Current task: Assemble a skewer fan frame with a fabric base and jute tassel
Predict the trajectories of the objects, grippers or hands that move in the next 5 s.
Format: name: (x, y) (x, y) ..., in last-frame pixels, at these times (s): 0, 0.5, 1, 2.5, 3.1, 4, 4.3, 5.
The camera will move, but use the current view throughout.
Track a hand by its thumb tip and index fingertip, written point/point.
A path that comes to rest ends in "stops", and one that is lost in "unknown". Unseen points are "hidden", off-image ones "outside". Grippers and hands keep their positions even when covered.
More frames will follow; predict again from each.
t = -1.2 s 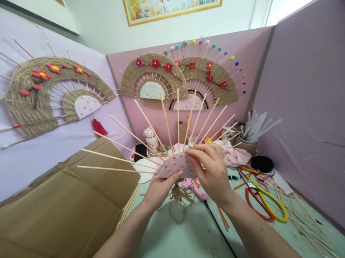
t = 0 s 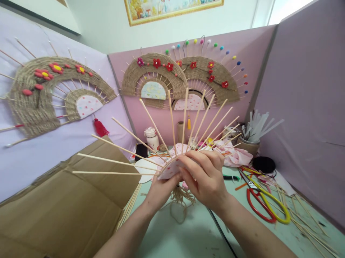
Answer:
skewer fan frame with dotted fabric base and jute tassel: (172, 166) (170, 168) (171, 160) (151, 147) (151, 147) (146, 145) (148, 147) (157, 153)
pink hot glue gun: (185, 186) hidden hidden (193, 184) (191, 184) (208, 160) (211, 151) (207, 154)
left hand: (184, 169)/(182, 160) (181, 175)/(181, 166) (178, 172)/(175, 166) (155, 154)/(149, 149) (154, 154)/(149, 148) (149, 151)/(143, 146) (153, 153)/(148, 146) (161, 160)/(159, 151)
right hand: (184, 167)/(180, 158) (177, 173)/(172, 166) (171, 176)/(164, 164) (198, 186)/(201, 182) (193, 188)/(194, 181) (213, 169)/(202, 160) (208, 168)/(216, 176) (203, 158)/(208, 178)

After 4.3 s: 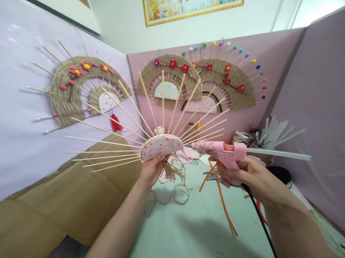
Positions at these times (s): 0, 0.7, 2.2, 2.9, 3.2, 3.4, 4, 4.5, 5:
skewer fan frame with dotted fabric base and jute tassel: (161, 145) (169, 151) stops
left hand: (165, 151)/(160, 144) (173, 158)/(170, 149) (173, 158)/(171, 150) (174, 158)/(171, 150) (173, 158)/(171, 150) (173, 158)/(171, 149) (172, 158)/(170, 150) stops
right hand: (221, 170)/(229, 179) (219, 159)/(222, 180) (218, 159)/(215, 177) (217, 158)/(222, 180) (219, 158)/(218, 179) (218, 157)/(219, 180) (219, 157)/(221, 179) (220, 156)/(224, 177) (219, 157)/(226, 178)

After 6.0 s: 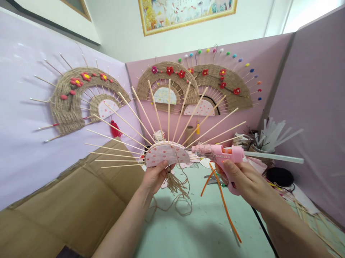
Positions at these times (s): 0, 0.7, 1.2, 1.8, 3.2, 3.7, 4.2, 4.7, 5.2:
skewer fan frame with dotted fabric base and jute tassel: (167, 153) (165, 152) (164, 152) (164, 150) (175, 157) (178, 155) stops
pink hot glue gun: (223, 157) (223, 157) (223, 157) (227, 171) (284, 246) stops
left hand: (168, 159)/(164, 153) (166, 159)/(163, 152) (165, 158)/(162, 152) (164, 157)/(161, 151) (177, 163)/(172, 154) (175, 161)/(172, 155) (175, 160)/(171, 157) (174, 160)/(171, 153) (174, 159)/(170, 151)
right hand: (220, 159)/(228, 183) (220, 159)/(230, 182) (220, 159)/(232, 182) (223, 179)/(235, 196) (202, 152)/(201, 153) (206, 153)/(199, 150) (204, 154)/(197, 151) (202, 156)/(195, 152) (202, 157)/(199, 155)

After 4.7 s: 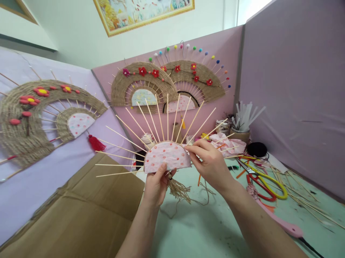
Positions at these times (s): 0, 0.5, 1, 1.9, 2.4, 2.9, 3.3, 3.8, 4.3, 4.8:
left hand: (165, 161)/(161, 155) (165, 161)/(160, 153) (171, 163)/(166, 156) (173, 166)/(166, 157) (169, 162)/(163, 153) (170, 163)/(165, 154) (173, 164)/(168, 156) (176, 165)/(169, 157) (167, 162)/(161, 154) (167, 162)/(161, 154)
right hand: (189, 150)/(183, 149) (190, 151)/(187, 150) (183, 160)/(178, 142) (181, 162)/(176, 145) (190, 155)/(187, 138) (187, 157)/(183, 144) (185, 160)/(183, 142) (182, 163)/(178, 148) (186, 159)/(187, 141) (185, 160)/(185, 144)

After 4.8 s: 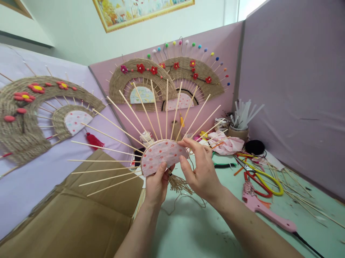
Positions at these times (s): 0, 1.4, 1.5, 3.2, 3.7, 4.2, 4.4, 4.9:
skewer fan frame with dotted fabric base and jute tassel: (163, 155) (162, 153) (164, 153) (173, 161) (188, 168) (178, 188) (174, 189) (170, 191)
pink hot glue gun: (260, 206) (260, 206) (260, 206) (269, 230) (250, 221) (199, 253) outside outside
left hand: (165, 160)/(159, 152) (164, 160)/(160, 153) (164, 160)/(161, 153) (173, 165)/(172, 158) (189, 172)/(189, 172) (182, 199)/(191, 204) (179, 202)/(185, 212) (166, 196)/(175, 208)
right hand: (183, 157)/(182, 141) (189, 166)/(184, 162) (185, 174)/(179, 170) (240, 228)/(234, 203) (222, 211)/(234, 188) outside/(196, 230) outside/(187, 240) outside

